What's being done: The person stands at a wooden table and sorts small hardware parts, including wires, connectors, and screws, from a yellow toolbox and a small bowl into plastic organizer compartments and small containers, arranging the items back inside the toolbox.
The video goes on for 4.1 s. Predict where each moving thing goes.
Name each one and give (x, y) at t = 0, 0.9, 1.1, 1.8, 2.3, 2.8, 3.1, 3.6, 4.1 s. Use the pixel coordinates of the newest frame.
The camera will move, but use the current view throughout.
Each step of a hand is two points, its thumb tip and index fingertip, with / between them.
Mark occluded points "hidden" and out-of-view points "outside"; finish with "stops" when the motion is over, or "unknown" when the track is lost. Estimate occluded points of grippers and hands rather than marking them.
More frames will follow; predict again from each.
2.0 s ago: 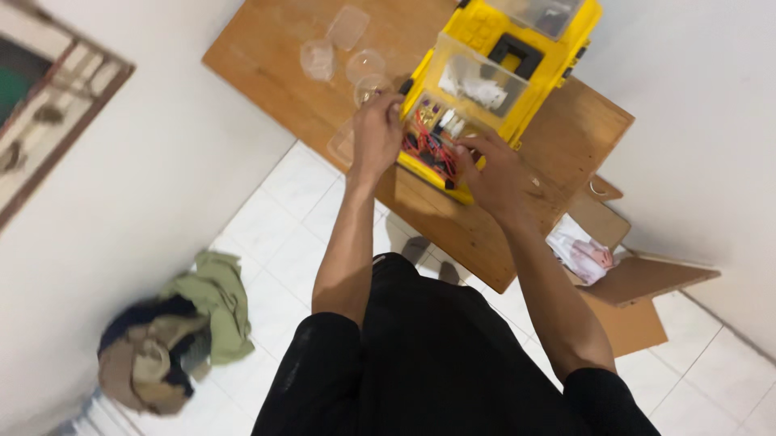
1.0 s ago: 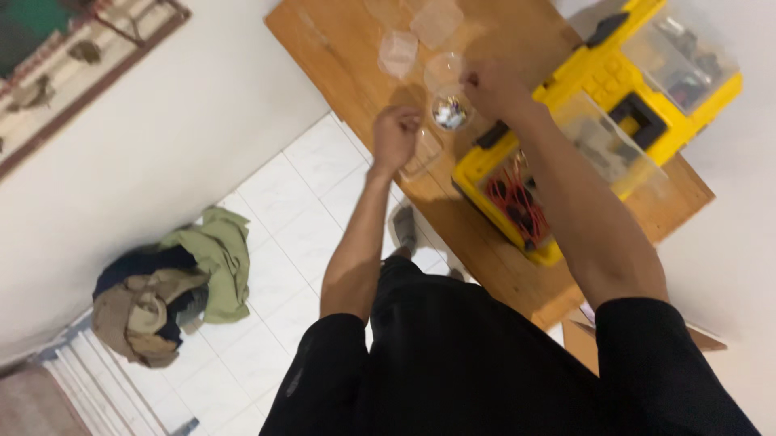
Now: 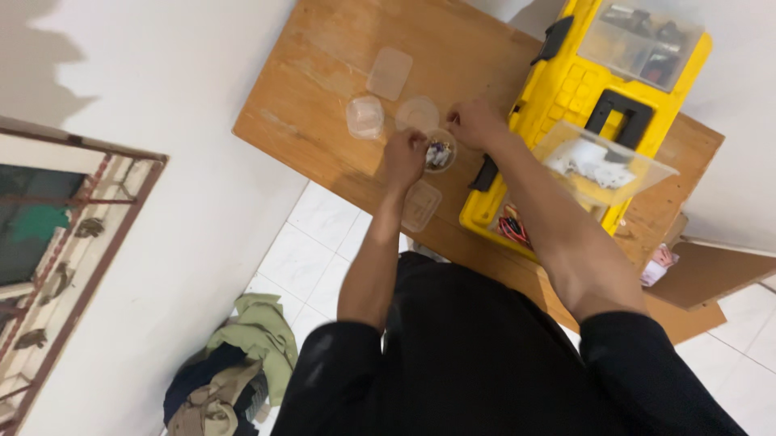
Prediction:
small brass terminal connector: hidden (530, 256) (561, 322) outside (583, 402) (576, 231) hidden hidden hidden
left hand: (426, 140)/(423, 138) (517, 262)/(521, 248) (542, 320)/(546, 309) outside (575, 405)/(574, 391) (559, 242)/(563, 231) (551, 214)/(555, 205) (537, 221)/(547, 212) (442, 202)/(442, 196)
right hand: (449, 127)/(450, 119) (548, 267)/(548, 257) (575, 334)/(579, 328) outside (600, 408)/(599, 403) (583, 241)/(586, 232) (571, 210)/(571, 202) (567, 212)/(561, 205) (533, 209)/(530, 201)

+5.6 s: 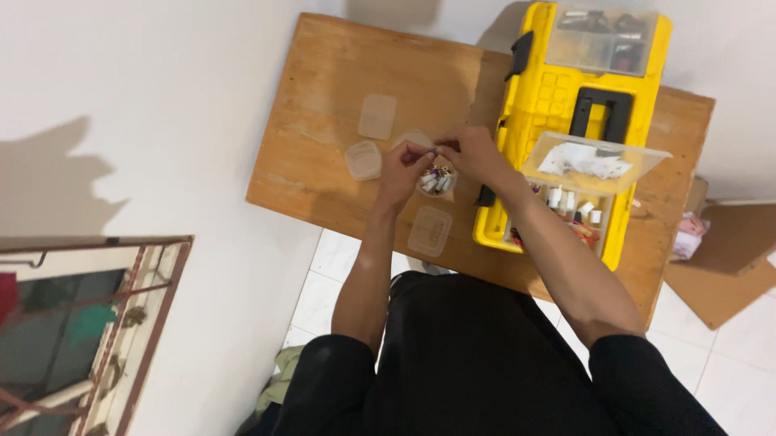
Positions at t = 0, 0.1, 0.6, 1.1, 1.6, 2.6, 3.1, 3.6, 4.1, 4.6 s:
small blue connector: (434, 150) (431, 148) (520, 213) (597, 282) (608, 290) (566, 243) hidden hidden hidden hidden
left hand: (430, 156)/(429, 155) (429, 153)/(426, 149) (518, 221)/(511, 203) (593, 290)/(590, 276) (627, 310)/(619, 295) (567, 250)/(558, 243) (533, 177)/(533, 171) (459, 169)/(460, 162) (422, 169)/(424, 157) (429, 166)/(426, 162)
right hand: (438, 149)/(437, 139) (437, 153)/(437, 140) (532, 214)/(530, 204) (606, 279)/(607, 277) (603, 273)/(596, 275) (571, 239)/(569, 234) (569, 174)/(562, 172) (508, 167)/(502, 165) (442, 151)/(442, 150) (448, 150)/(443, 143)

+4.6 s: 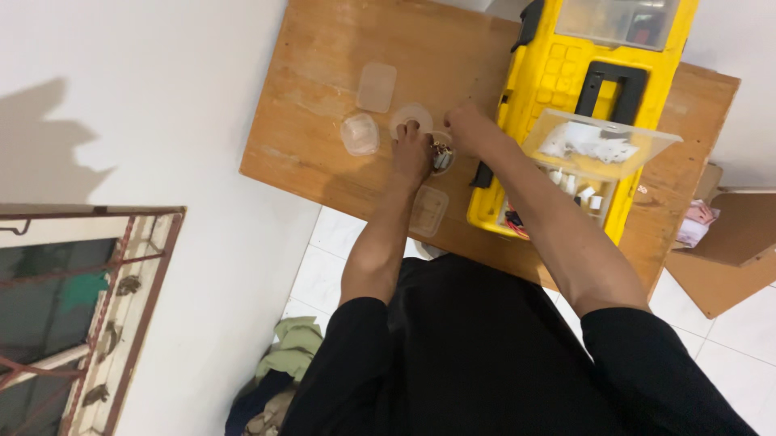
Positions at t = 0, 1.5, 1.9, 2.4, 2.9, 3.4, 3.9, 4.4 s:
small purple connector: hidden hidden (486, 158) (635, 284) (655, 308) (613, 323) (552, 360) (581, 427)
left hand: (431, 149)/(429, 144) (433, 149)/(424, 123) (479, 167)/(463, 144) (632, 299)/(638, 287) (658, 321)/(661, 313) (612, 330)/(613, 320) (549, 359)/(544, 355) outside/(583, 435)
right hand: (453, 133)/(448, 125) (460, 131)/(455, 125) (499, 173)/(497, 156) (629, 276)/(643, 270) (656, 300)/(646, 296) (621, 321)/(610, 317) (567, 370)/(561, 361) (583, 423)/(579, 421)

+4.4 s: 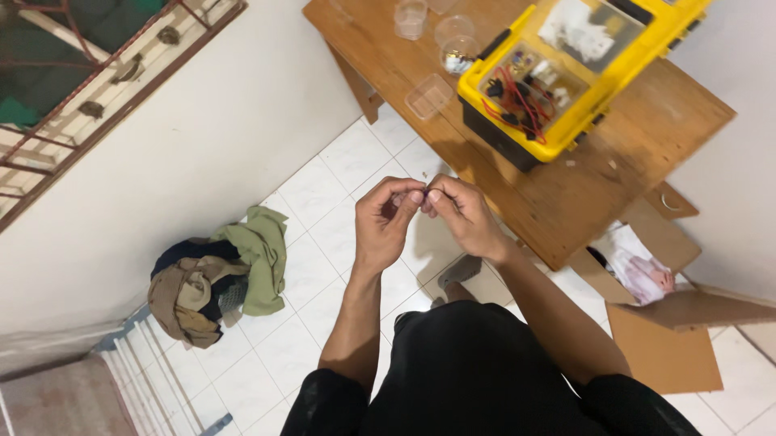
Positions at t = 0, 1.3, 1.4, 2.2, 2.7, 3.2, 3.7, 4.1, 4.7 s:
small purple connector: (426, 190) (521, 102) (517, 84) (524, 77) hidden hidden hidden hidden hidden
left hand: (419, 195)/(423, 187) (514, 102)/(513, 95) (503, 85)/(503, 80) (506, 52)/(499, 38) (426, 50)/(427, 42) (431, 55)/(435, 53) (442, 60)/(441, 61) (441, 61)/(443, 59) outside
right hand: (430, 194)/(429, 204) (530, 108)/(531, 96) (530, 94)/(525, 77) (535, 70)/(522, 64) (502, 26)/(493, 16) (452, 51)/(451, 50) (466, 35)/(463, 33) (464, 34)/(462, 32) outside

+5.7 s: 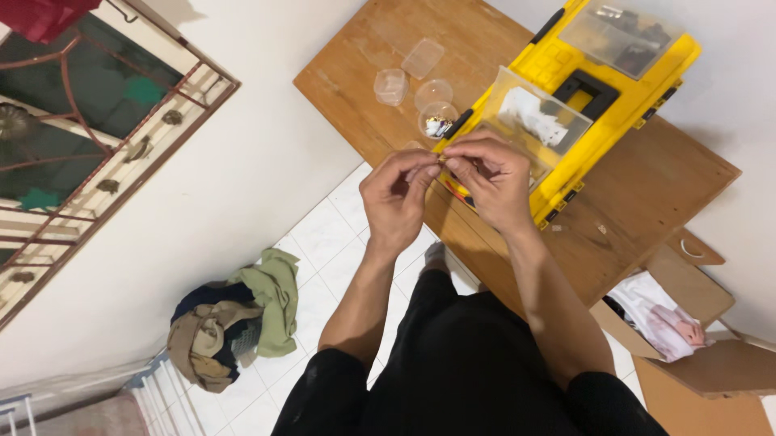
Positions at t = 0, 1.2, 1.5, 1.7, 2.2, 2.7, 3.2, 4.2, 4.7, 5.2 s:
small brass terminal connector: (441, 159) (454, 183) (447, 188) (460, 173) hidden hidden hidden hidden hidden hidden
left hand: (435, 168)/(433, 159) (449, 196)/(444, 182) (439, 187)/(437, 177) (451, 182)/(449, 172) (479, 137)/(475, 128) (475, 130)/(471, 126) (395, 137)/(396, 139) (430, 116)/(431, 119) (425, 113)/(431, 109) (416, 104)/(416, 96)
right hand: (449, 160)/(449, 151) (461, 179)/(459, 180) (456, 192)/(460, 187) (468, 175)/(470, 175) (523, 154)/(524, 151) (521, 161)/(523, 161) (441, 113)/(444, 111) (455, 118)/(456, 114) (451, 102)/(449, 101) (429, 106)/(429, 101)

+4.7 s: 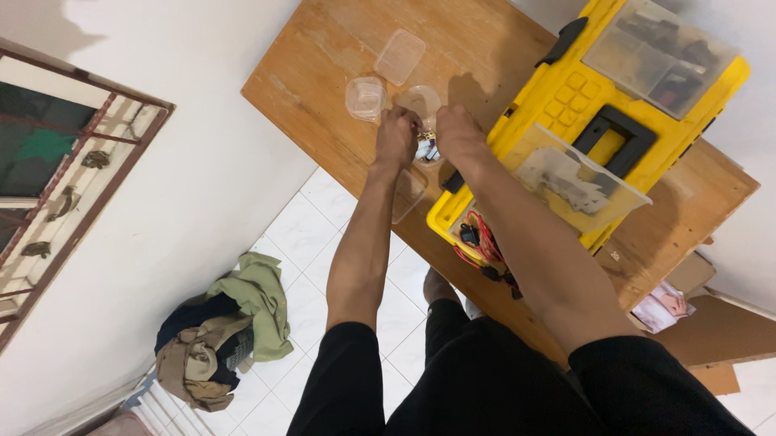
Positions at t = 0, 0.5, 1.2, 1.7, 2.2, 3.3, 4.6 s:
small brass terminal connector: hidden (413, 129) (396, 174) (504, 224) (552, 244) (542, 222) (591, 284)
left hand: (412, 130)/(418, 125) (405, 129)/(403, 117) (393, 180)/(391, 172) (501, 231)/(498, 217) (545, 251)/(543, 236) (529, 236)/(535, 222) (581, 313)/(596, 304)
right hand: (446, 125)/(442, 121) (422, 135)/(420, 127) (403, 181)/(395, 171) (515, 232)/(510, 223) (562, 256)/(560, 246) (547, 224)/(543, 213) (601, 266)/(606, 247)

